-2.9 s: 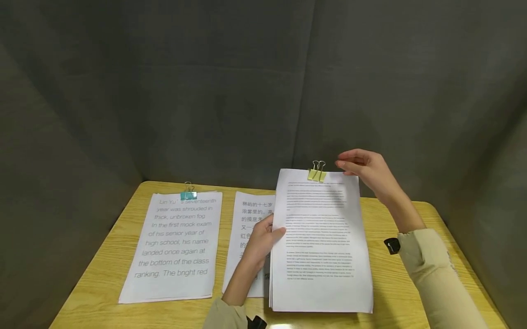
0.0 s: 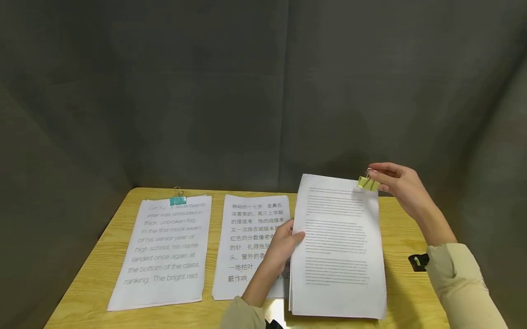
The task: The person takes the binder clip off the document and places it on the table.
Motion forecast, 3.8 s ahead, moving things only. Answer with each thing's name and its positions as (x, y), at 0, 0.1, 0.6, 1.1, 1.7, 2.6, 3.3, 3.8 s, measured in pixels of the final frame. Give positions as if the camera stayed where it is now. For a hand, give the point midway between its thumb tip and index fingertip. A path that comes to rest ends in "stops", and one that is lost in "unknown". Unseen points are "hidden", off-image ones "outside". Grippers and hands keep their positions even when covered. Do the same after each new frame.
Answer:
paper stack with small print: (338, 244) (343, 245) (356, 244) (360, 249) (356, 250) (359, 251) (355, 250) (355, 250)
yellow binder clip: (368, 183) (374, 186) (400, 210) (410, 238) (410, 254) (411, 259) stops
left hand: (305, 222) (310, 223) (324, 225) (327, 228) (326, 226) (328, 223) (311, 207) (249, 191)
right hand: (364, 171) (369, 174) (394, 196) (401, 221) (403, 238) (405, 242) (387, 212) (329, 188)

